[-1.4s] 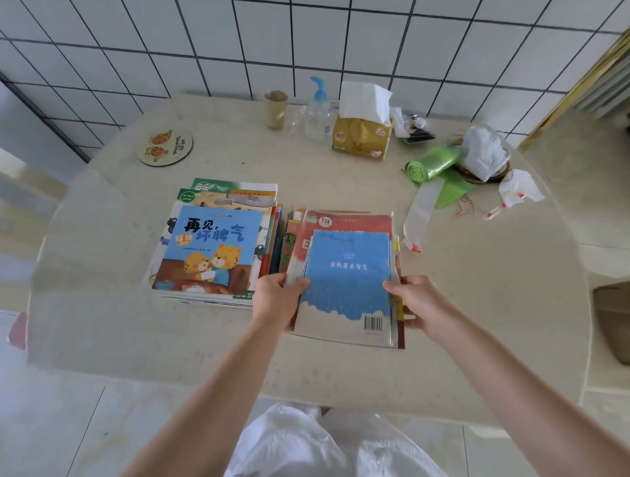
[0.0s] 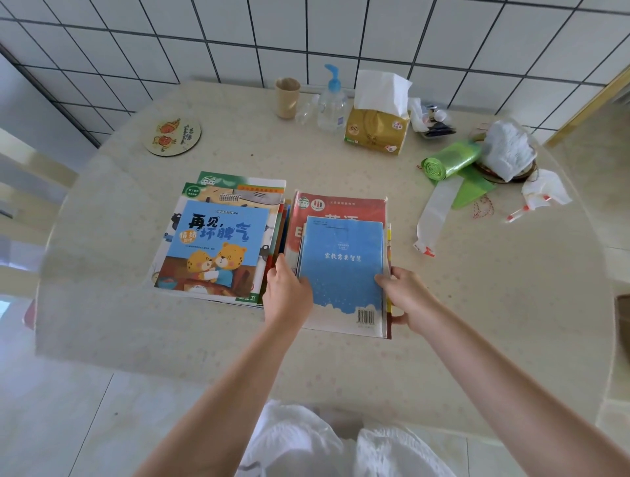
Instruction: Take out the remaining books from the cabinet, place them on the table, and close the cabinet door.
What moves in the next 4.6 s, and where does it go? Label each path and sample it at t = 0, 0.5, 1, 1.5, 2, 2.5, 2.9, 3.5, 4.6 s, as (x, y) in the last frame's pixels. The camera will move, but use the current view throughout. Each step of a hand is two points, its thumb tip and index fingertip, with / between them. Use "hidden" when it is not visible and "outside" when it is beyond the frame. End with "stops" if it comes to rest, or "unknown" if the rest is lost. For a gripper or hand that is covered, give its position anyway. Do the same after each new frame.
stack of books with blue and white top cover: (341, 266) (339, 266) (341, 271) (325, 281) (325, 281) hidden hidden hidden hidden
left hand: (299, 277)/(285, 257) (304, 286)/(278, 251) (314, 303)/(302, 275) (294, 377)/(302, 361) outside outside unknown
right hand: (379, 275)/(374, 271) (378, 292)/(384, 281) (386, 322)/(394, 292) (365, 415)/(374, 391) outside outside unknown

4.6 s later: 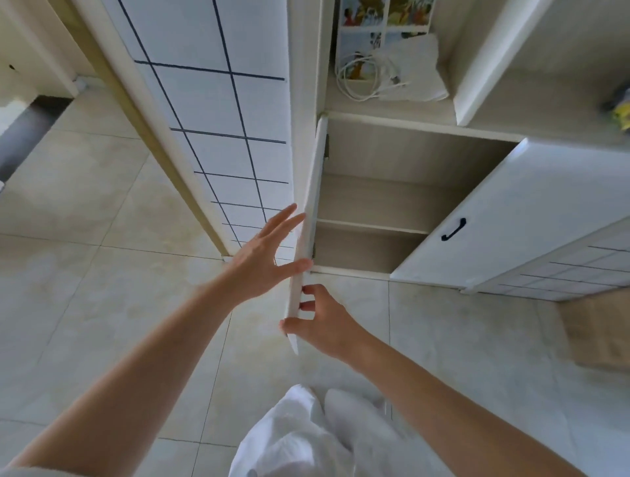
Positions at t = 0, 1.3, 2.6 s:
white cabinet door with black handle: (308, 226) (364, 220) (350, 204)
white cabinet door with black handle: (517, 216) (517, 216) (530, 231)
left hand: (312, 263)/(308, 213) (461, 180)/(449, 157) (434, 156)/(440, 120)
right hand: (281, 320)/(298, 287) (521, 205)/(501, 201) (529, 155)/(509, 127)

